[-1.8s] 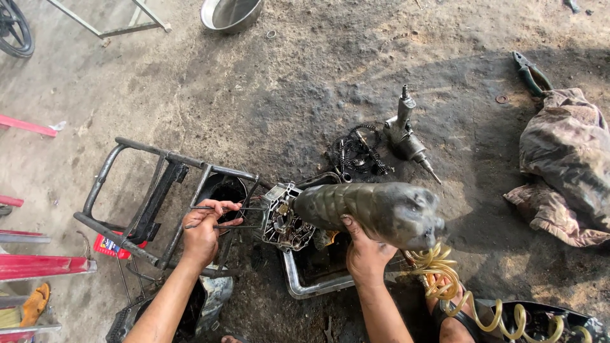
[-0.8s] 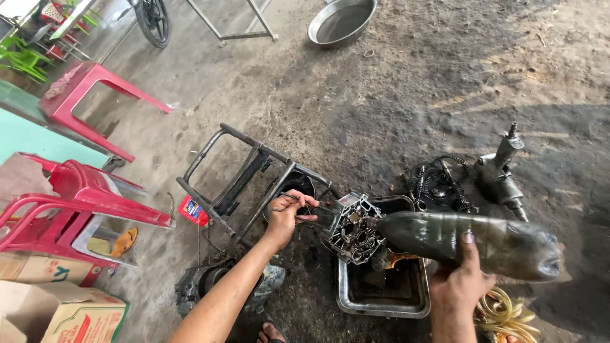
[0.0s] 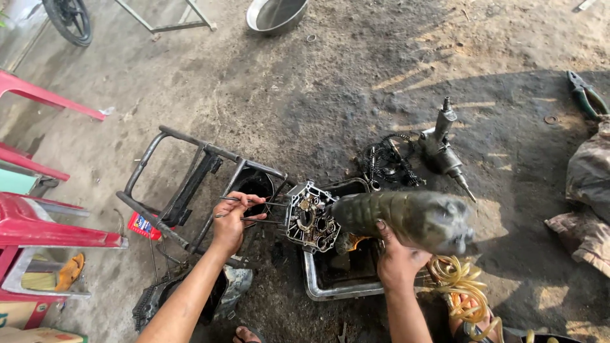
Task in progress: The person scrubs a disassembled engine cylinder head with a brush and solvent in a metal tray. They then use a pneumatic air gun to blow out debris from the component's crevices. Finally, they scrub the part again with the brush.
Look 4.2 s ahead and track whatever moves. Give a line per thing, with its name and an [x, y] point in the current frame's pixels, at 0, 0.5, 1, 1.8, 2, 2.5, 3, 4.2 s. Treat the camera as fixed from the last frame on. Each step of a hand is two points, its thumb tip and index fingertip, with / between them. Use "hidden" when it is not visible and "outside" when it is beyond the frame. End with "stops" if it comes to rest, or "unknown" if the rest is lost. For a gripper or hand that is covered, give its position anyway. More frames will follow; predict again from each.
grimy plastic solvent bottle: [400, 219] [387, 216] [372, 218] [368, 218] [375, 220] [390, 221] [392, 226] [397, 222]
left hand: [245, 204]/[246, 204] [246, 203]/[246, 205] [247, 203]/[247, 204] [245, 204]/[246, 204] [245, 204]/[246, 204] [245, 205]/[247, 206] [247, 206]/[248, 206] [257, 202]/[261, 210]
right hand: [381, 224]/[424, 211] [369, 225]/[402, 207] [351, 234]/[366, 216] [347, 236]/[362, 219] [350, 235]/[373, 214] [365, 231]/[386, 214] [367, 230]/[392, 213] [375, 230]/[403, 212]

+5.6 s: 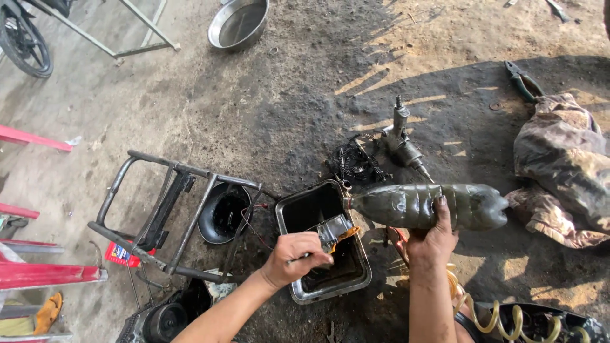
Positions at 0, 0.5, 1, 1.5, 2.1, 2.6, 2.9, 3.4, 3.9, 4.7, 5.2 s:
metal engine casing with long studs: [332, 233] [306, 207] [301, 206] [304, 211] [280, 237] [288, 236] [293, 238] [286, 226] [283, 232] [291, 228] [285, 231]
grimy plastic solvent bottle: [429, 207] [424, 203] [397, 214] [392, 210] [402, 209] [378, 220] [381, 213] [369, 224] [390, 233] [426, 214] [444, 204]
left hand: [329, 261]/[324, 262] [300, 241]/[301, 239] [285, 233]/[280, 230] [276, 221]/[279, 227] [207, 201]/[198, 192] [201, 209]/[199, 198] [198, 207]/[200, 204] [197, 200]/[198, 196] [204, 202]/[206, 200] [202, 202]/[205, 201] [249, 240]/[253, 242]
right hand: [440, 200]/[450, 199] [402, 206]/[434, 204] [364, 222]/[383, 209] [360, 223]/[386, 207] [367, 226]/[400, 200] [338, 243]/[361, 212] [341, 237]/[371, 206] [331, 256]/[343, 226] [345, 254]/[355, 229] [381, 225]/[420, 207] [462, 205]/[454, 196]

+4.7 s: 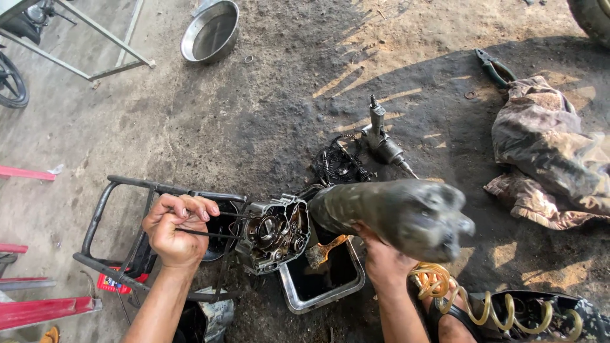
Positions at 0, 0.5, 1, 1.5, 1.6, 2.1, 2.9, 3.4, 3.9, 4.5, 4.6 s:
metal engine casing with long studs: [274, 234] [266, 238] [260, 242] [261, 250] [259, 250] [247, 251] [231, 266] [235, 222] [236, 196] [253, 145] [251, 144]
grimy plastic solvent bottle: [389, 215] [420, 199] [469, 206] [467, 206] [474, 199] stops
red air blow gun with coiled yellow hose: [394, 249] [394, 249] [394, 249] [394, 249] [394, 249] [346, 244] [285, 239] [208, 183] [226, 152] [165, 127] [140, 113]
left hand: [180, 216]/[183, 215] [230, 251]/[234, 253] [244, 243]/[247, 243] [241, 241]/[243, 243] [243, 240]/[244, 242] [238, 231]/[237, 233] [215, 237]/[224, 236] [211, 207]/[220, 205] [204, 181]/[214, 180] [218, 108]/[224, 105] [219, 106]/[226, 106]
right hand: [364, 223]/[400, 202] [444, 196]/[437, 188] [487, 209]/[461, 193] [483, 226]/[450, 196] [471, 225]/[441, 197] [371, 237]/[377, 225] [401, 230]/[404, 220] [331, 216]/[331, 195] [329, 202]/[332, 185] [321, 196]/[324, 186] [311, 185]/[316, 179]

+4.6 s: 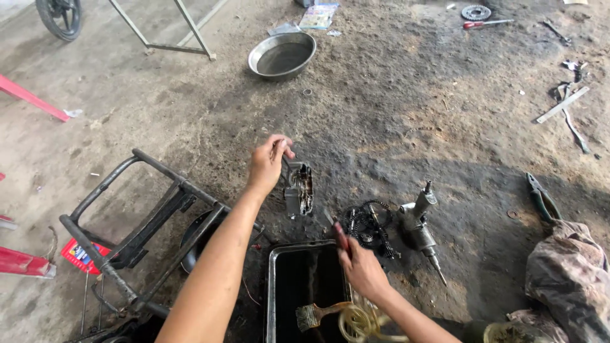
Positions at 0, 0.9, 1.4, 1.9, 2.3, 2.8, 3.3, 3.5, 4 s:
red air blow gun with coiled yellow hose: [340, 236] [315, 234] [307, 235] [313, 213] [325, 199] [335, 194] [317, 226] [293, 240] [314, 239]
left hand: [285, 142]/[291, 143] [285, 143]/[291, 148] [282, 141]/[289, 145] [282, 142]/[289, 146] [282, 141]/[287, 149] [283, 141]/[288, 149] [281, 139]/[287, 143] [274, 136]/[282, 141] [272, 136]/[280, 141]
right hand: [340, 252]/[345, 246] [324, 244]/[330, 233] [320, 243]/[327, 235] [324, 225]/[326, 217] [332, 208]/[337, 202] [340, 206]/[346, 205] [331, 234]/[340, 231] [315, 255]/[320, 237] [336, 245]/[333, 230]

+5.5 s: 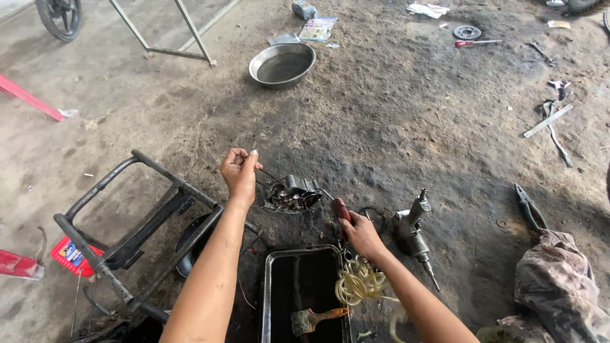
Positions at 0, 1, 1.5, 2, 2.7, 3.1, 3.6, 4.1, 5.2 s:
metal engine casing with long studs: [293, 195] [295, 200] [304, 200] [307, 200] [305, 199] [305, 200] [306, 200] [307, 200] [301, 200]
red air blow gun with coiled yellow hose: [341, 211] [345, 215] [333, 203] [334, 193] [332, 216] [328, 227] [335, 217] [341, 210] [343, 247]
left hand: [254, 151]/[248, 155] [235, 151]/[243, 153] [272, 144]/[279, 149] [277, 143]/[284, 149] [282, 145]/[289, 152] [280, 145]/[287, 151] [283, 145]/[290, 152] [284, 146]/[290, 152] [275, 148]/[282, 151]
right hand: [342, 218]/[342, 211] [344, 221]/[344, 224] [332, 212]/[332, 206] [334, 200]/[334, 197] [337, 222]/[339, 224] [333, 233]/[337, 228] [340, 224]/[345, 223] [342, 218]/[345, 213] [351, 256]/[356, 256]

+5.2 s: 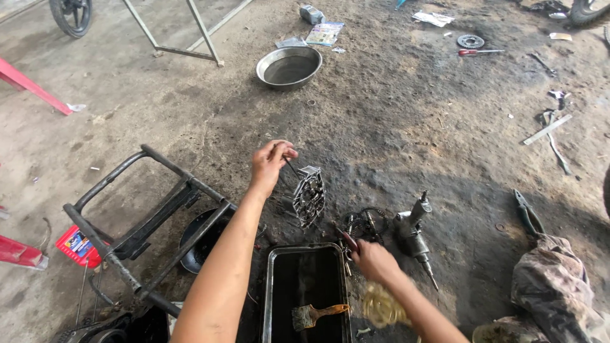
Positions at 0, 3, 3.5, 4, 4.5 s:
metal engine casing with long studs: [308, 196] [278, 274] [286, 277] [291, 280] [281, 298]
red air blow gun with coiled yellow hose: [349, 242] [449, 325] stops
left hand: [283, 144]/[290, 147] [49, 219]/[118, 233] [35, 230]/[111, 245] [15, 262]/[99, 247] [66, 240]/[101, 244]

